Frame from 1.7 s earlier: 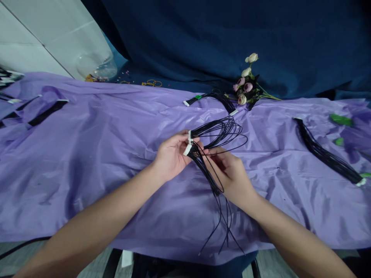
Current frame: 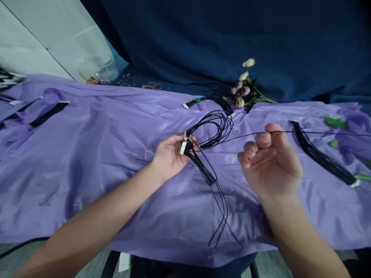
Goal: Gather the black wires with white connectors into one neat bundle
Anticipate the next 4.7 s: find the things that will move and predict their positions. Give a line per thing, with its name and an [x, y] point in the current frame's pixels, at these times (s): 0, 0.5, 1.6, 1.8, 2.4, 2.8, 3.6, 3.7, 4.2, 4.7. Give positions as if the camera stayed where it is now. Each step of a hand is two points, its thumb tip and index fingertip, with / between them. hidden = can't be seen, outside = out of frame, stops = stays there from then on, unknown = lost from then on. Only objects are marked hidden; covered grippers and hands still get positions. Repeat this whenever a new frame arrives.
black wire harness with white connectors: [205, 147] [211, 154] [211, 157] [211, 157] [211, 157] [208, 151] [211, 156] [211, 155] [207, 148] [207, 148]
left hand: [186, 139]/[189, 137] [194, 145]/[197, 143] [198, 149]/[200, 148] [199, 148]/[201, 149] [201, 148]/[202, 148] [189, 139]/[192, 138] [194, 145]/[198, 141] [193, 143]/[197, 141] [188, 138]/[191, 136] [187, 137]/[189, 135]
right hand: [279, 135]/[267, 130] [253, 146]/[251, 139] [221, 159]/[220, 163] [219, 159]/[218, 161] [214, 155]/[211, 153] [225, 168]/[227, 142] [226, 146]/[224, 148] [226, 147]/[223, 149] [219, 157]/[214, 159] [207, 163]/[204, 163]

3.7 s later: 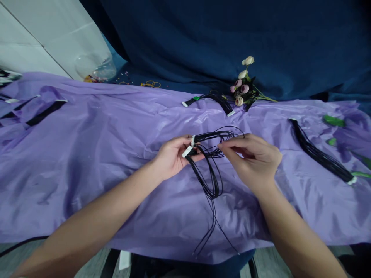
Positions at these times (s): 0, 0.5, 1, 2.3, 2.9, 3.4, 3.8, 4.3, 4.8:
black wire harness with white connectors: [210, 153] [206, 146] [206, 147] [210, 151] [213, 157] stops
left hand: [192, 142]/[196, 139] [187, 136]/[190, 134] [186, 135]/[188, 134] [191, 140]/[195, 138] [199, 148]/[202, 147] stops
right hand: [225, 145]/[222, 147] [218, 155]/[213, 157] [206, 161]/[203, 161] [287, 125]/[271, 130] [230, 151]/[228, 151] [228, 154]/[230, 161] [226, 155]/[228, 160] [221, 154]/[216, 148] [213, 155]/[206, 150]

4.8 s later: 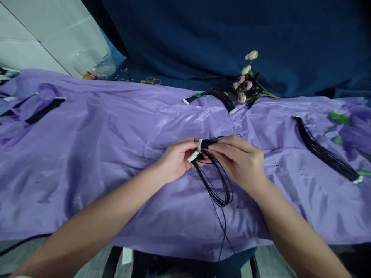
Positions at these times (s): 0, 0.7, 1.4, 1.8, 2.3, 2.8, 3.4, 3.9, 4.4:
black wire harness with white connectors: [213, 156] [204, 142] [194, 137] [189, 135] [191, 137] [196, 142] [210, 152] stops
left hand: [200, 146]/[204, 144] [185, 133]/[184, 131] [180, 134]/[176, 131] [180, 136]/[174, 129] [180, 137]/[177, 130] [182, 138]/[176, 135] [194, 142]/[195, 142] [197, 144]/[201, 144] [197, 143]/[201, 144]
right hand: [215, 153]/[208, 149] [202, 167]/[204, 168] [197, 180]/[187, 171] [204, 170]/[202, 159] [247, 161]/[244, 151] [264, 177]/[257, 171] [273, 161]/[273, 156] [227, 155]/[231, 158] [222, 157]/[224, 159]

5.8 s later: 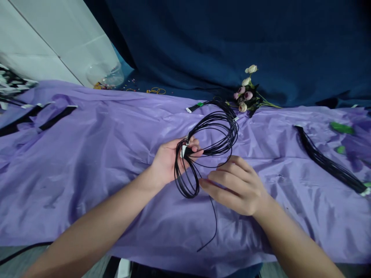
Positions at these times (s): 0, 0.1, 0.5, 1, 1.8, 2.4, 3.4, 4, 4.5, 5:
black wire harness with white connectors: [205, 153] [206, 152] [211, 152] [212, 155] [213, 157] [214, 158] [211, 159] [211, 160] [213, 156] [220, 161]
left hand: [189, 141]/[192, 141] [190, 142]/[192, 142] [190, 143]/[193, 142] [199, 146]/[200, 148] [202, 150]/[204, 152] [202, 150]/[203, 151] [203, 150]/[204, 152] [207, 152]/[205, 155] [194, 142]/[197, 143] [195, 139]/[197, 141]
right hand: [208, 185]/[205, 186] [208, 186]/[205, 186] [257, 164]/[257, 159] [229, 161]/[228, 163] [219, 164]/[217, 166] [220, 166]/[216, 166] [219, 168]/[215, 168] [216, 167]/[213, 168] [224, 153]/[232, 133] [232, 144]/[231, 152]

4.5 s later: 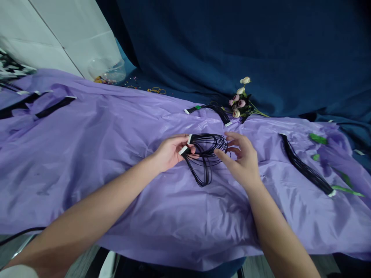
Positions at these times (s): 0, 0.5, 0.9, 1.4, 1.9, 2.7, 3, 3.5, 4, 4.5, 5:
black wire harness with white connectors: [206, 154] [212, 158] [214, 153] [218, 148] [217, 143] [213, 152] [215, 153] [213, 165] [212, 161] [220, 163] [221, 159]
left hand: [191, 140]/[193, 141] [192, 137]/[193, 140] [211, 173]/[205, 141] [182, 124]/[186, 133] [200, 154]/[193, 144] [200, 158]/[202, 151] [200, 188]/[188, 111] [187, 211]/[204, 127] [201, 183]/[210, 143] [202, 169]/[209, 145] [200, 154]/[204, 137]
right hand: [216, 152]/[224, 135] [223, 144]/[223, 151] [231, 138]/[228, 142] [254, 136]/[248, 137] [229, 149]/[220, 145] [241, 147]/[231, 149] [248, 139]/[241, 142] [236, 140]/[232, 142] [239, 137]/[233, 140] [242, 135]/[233, 140] [233, 143]/[231, 135]

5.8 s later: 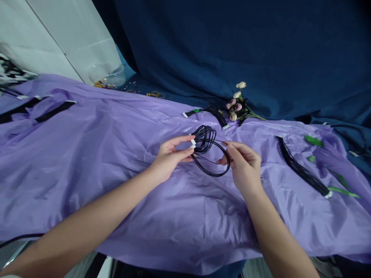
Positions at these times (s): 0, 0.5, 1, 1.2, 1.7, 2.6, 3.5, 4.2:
black wire harness with white connectors: [208, 148] [199, 143] [203, 146] [205, 148] [209, 151] [204, 144] [208, 146] [211, 157]
left hand: [196, 149]/[194, 137] [190, 145]/[186, 133] [190, 142]/[188, 136] [191, 143]/[190, 137] [193, 148]/[193, 142] [188, 142]/[185, 136] [190, 144]/[186, 139] [193, 149]/[193, 143]
right hand: [228, 147]/[223, 144] [195, 181]/[195, 160] [192, 188]/[187, 169] [212, 170]/[204, 175] [233, 148]/[234, 146] [196, 193]/[191, 186] [216, 175]/[214, 168] [243, 149]/[244, 145]

